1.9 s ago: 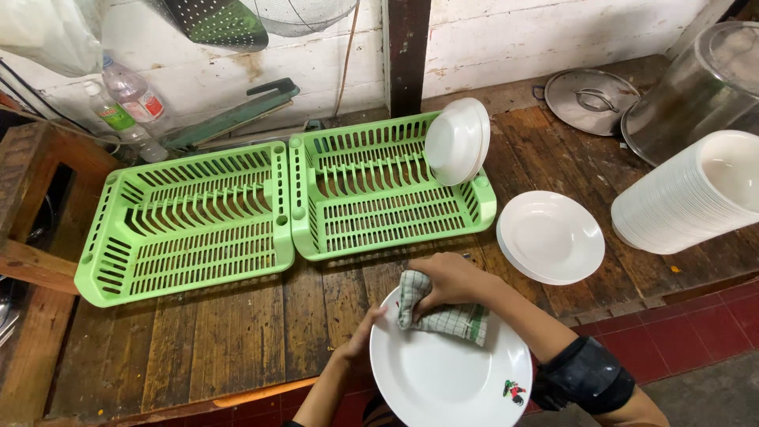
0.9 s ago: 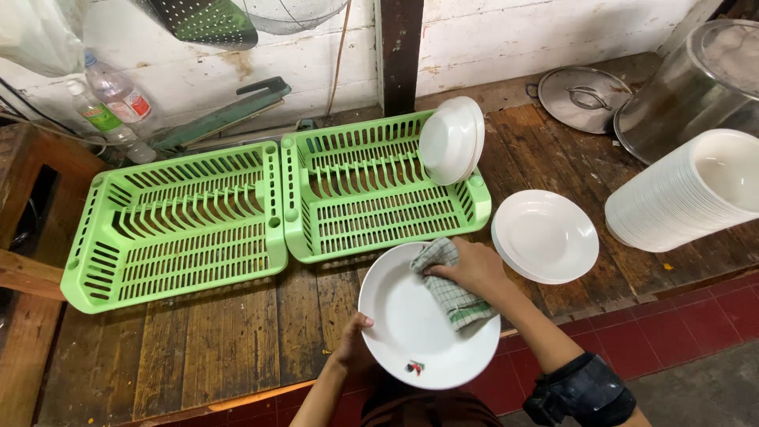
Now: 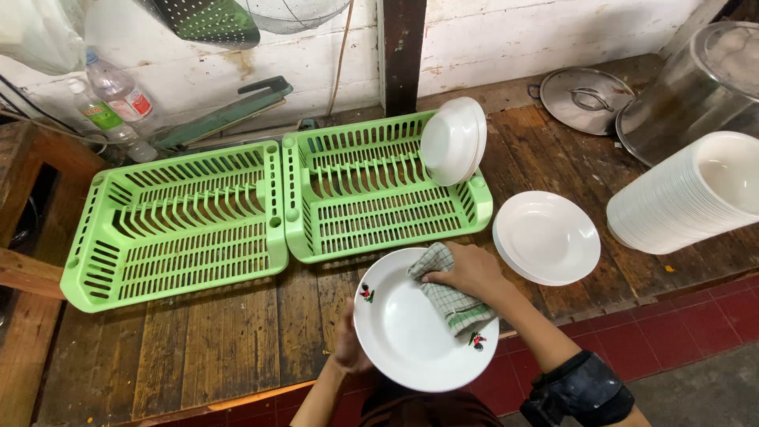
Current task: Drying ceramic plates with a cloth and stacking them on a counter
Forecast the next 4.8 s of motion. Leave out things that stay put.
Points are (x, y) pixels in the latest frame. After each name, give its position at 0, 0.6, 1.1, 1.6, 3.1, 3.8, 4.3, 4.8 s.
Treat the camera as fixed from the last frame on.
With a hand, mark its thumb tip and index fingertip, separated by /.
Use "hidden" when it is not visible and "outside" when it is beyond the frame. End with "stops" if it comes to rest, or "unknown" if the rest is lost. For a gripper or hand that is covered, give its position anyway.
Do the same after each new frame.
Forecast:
green checked cloth: (451, 297) (458, 290) (444, 310) (449, 313) (467, 284) stops
white plate with rooster motif: (426, 319) (433, 315) (447, 354) (438, 352) (369, 280) (440, 209) (442, 151) (444, 148)
left hand: (349, 299)/(393, 288) (375, 317)/(394, 308) (381, 309)/(408, 312) (359, 293)/(405, 303) (313, 286)/(335, 276) (356, 200)/(376, 205) (359, 167)/(371, 170) (366, 168)/(377, 173)
right hand: (423, 280)/(443, 254) (431, 276)/(452, 255) (420, 306)/(423, 267) (421, 304)/(426, 271) (448, 268)/(462, 231) (461, 218)/(464, 202) (455, 152)/(464, 138) (451, 155)/(470, 130)

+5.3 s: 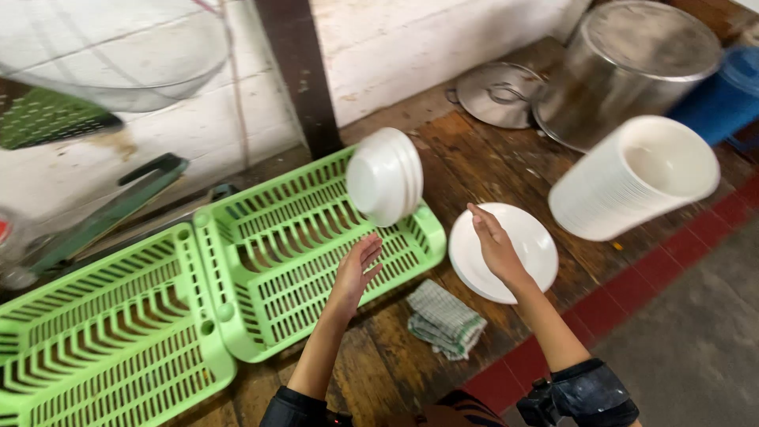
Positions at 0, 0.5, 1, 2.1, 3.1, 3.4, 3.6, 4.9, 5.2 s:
green checked cloth: (445, 319) (445, 319) (445, 319) (445, 319) (422, 284) (355, 346) (374, 382) (393, 350) (393, 387)
plain white plate: (508, 250) (508, 250) (505, 253) (472, 273) (361, 401) (370, 416) outside (376, 403) outside
left hand: (363, 239)/(374, 236) (430, 252)/(433, 256) (443, 253)/(446, 263) (404, 265)/(417, 255) (288, 370)/(321, 343) (292, 369)/(332, 345) (307, 376)/(338, 357) (308, 395)/(345, 369) (322, 391)/(362, 367)
right hand: (477, 220)/(469, 207) (545, 260)/(539, 256) (546, 265)/(538, 264) (510, 265)/(496, 258) (439, 271)/(425, 263) (373, 364)/(359, 339) (362, 377)/(339, 308) (372, 334)/(377, 300) (376, 380)/(364, 338)

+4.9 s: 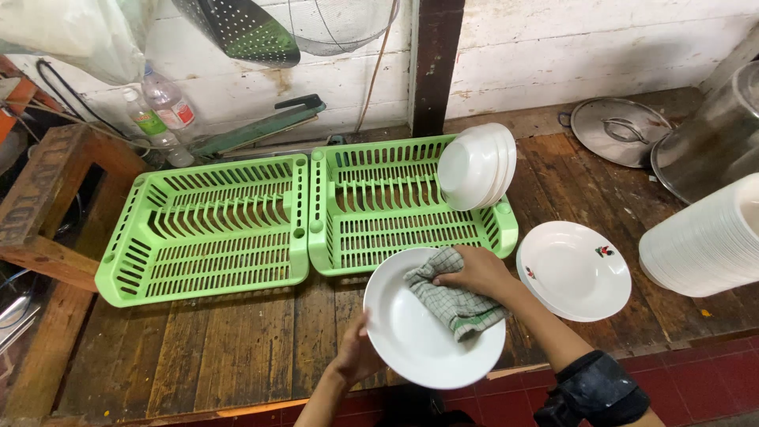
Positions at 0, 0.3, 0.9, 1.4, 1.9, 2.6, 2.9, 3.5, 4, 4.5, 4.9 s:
green checked cloth: (453, 299) (446, 323) (449, 332) (452, 316) (455, 310) (455, 313) (449, 317) (444, 304) (449, 275) (448, 253) (437, 276)
plain white plate: (434, 318) (452, 359) (462, 368) (441, 346) (441, 338) (439, 340) (446, 349) (443, 343) (436, 309) (433, 284) (443, 317)
left hand: (366, 309)/(395, 313) (377, 313)/(410, 317) (391, 323)/(406, 325) (353, 301)/(407, 304) (371, 316)/(404, 317) (357, 297)/(408, 298) (380, 313)/(406, 317) (383, 295)/(400, 300) (357, 258)/(406, 271) (379, 277)/(396, 274) (380, 269)/(408, 278)
right hand: (435, 284)/(447, 261) (429, 318)/(428, 284) (432, 322)/(429, 283) (434, 304)/(439, 274) (436, 297)/(449, 270) (437, 301)/(447, 273) (431, 309)/(432, 278) (426, 299)/(427, 265) (430, 266)/(438, 242) (432, 245)/(448, 224) (421, 273)/(421, 242)

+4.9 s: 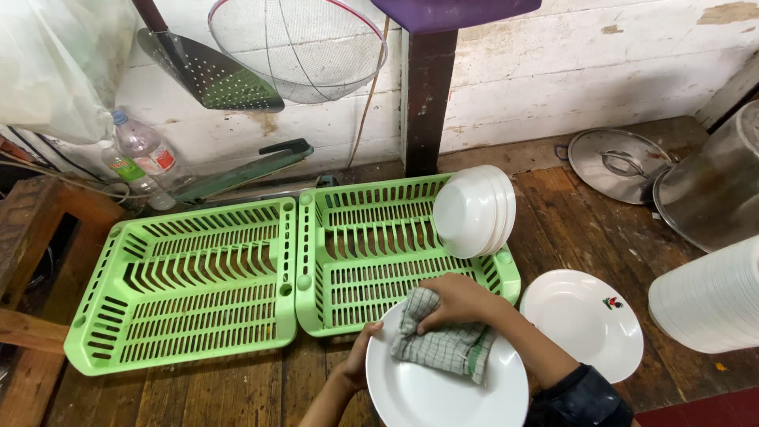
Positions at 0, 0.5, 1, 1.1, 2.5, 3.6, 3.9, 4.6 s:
green checked cloth: (440, 340) (451, 335) (457, 343) (458, 351) (461, 393) (457, 404) (465, 388) (471, 388)
plain white plate: (447, 375) (443, 368) (435, 364) (435, 374) (444, 422) outside (443, 418) (439, 409)
left hand: (377, 322)/(408, 327) (352, 315)/(408, 317) (374, 362)/(399, 349) (346, 344)/(400, 340) (354, 376)/(408, 371) (383, 402)/(410, 390) (354, 384)/(408, 370) (351, 372)/(400, 361)
right hand: (423, 333)/(422, 293) (432, 323)/(442, 290) (442, 326)/(466, 304) (441, 337)/(464, 309) (441, 377)/(455, 338) (437, 391)/(452, 350) (446, 374)/(462, 334) (454, 371)/(470, 334)

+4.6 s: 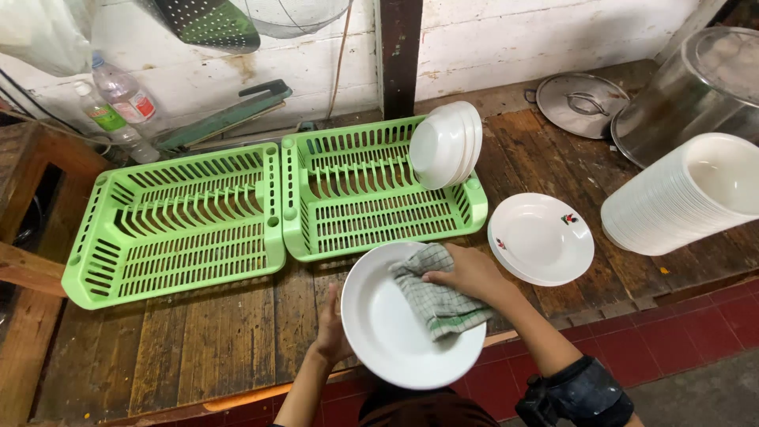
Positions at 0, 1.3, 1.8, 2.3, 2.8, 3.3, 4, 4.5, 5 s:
green checked cloth: (440, 294) (446, 302) (440, 322) (444, 312) (441, 291) (436, 312) (438, 306) (438, 304) (444, 285)
plain white plate: (413, 314) (428, 327) (443, 358) (432, 342) (424, 315) (443, 350) (443, 344) (433, 336) (417, 299)
left hand: (333, 284)/(378, 282) (366, 322)/(391, 311) (377, 318)/(405, 322) (348, 301)/(398, 300) (365, 318)/(388, 308) (376, 308)/(396, 310) (376, 314)/(396, 315) (347, 287)/(393, 289) (358, 296)/(388, 290)
right hand: (424, 279)/(439, 251) (429, 287)/(445, 266) (421, 309)/(429, 279) (426, 299)/(433, 263) (425, 278)/(446, 258) (417, 305)/(417, 267) (419, 297)/(424, 260) (419, 287)/(429, 254) (432, 270)/(454, 249)

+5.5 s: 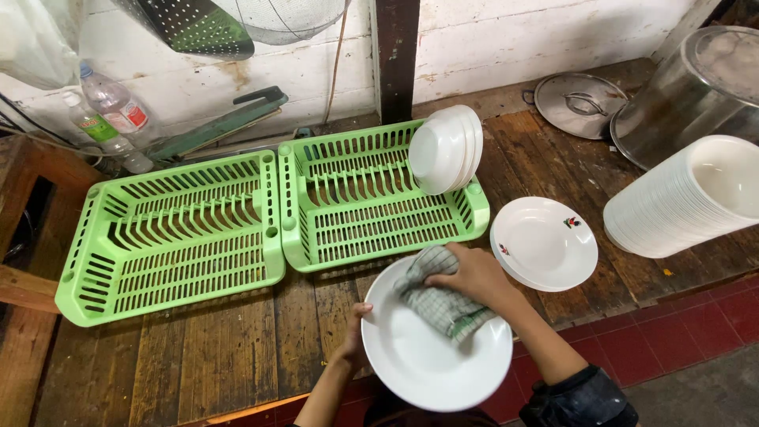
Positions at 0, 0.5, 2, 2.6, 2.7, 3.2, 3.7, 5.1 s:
plain white plate: (436, 332) (406, 314) (408, 202) (422, 161) (422, 159) (427, 149) stops
left hand: (370, 306)/(394, 303) (345, 308)/(363, 297) (336, 207)/(362, 208) (348, 182)/(357, 181) (348, 182)/(357, 183) (352, 175)/(364, 172) (356, 225)/(371, 220) (465, 241)/(464, 254)
right hand: (426, 287)/(440, 256) (440, 264)/(448, 249) (431, 233)/(432, 221) (435, 167)/(448, 156) (433, 171)/(454, 154) (484, 155)/(466, 155) (552, 240)/(522, 227) (575, 278)/(572, 272)

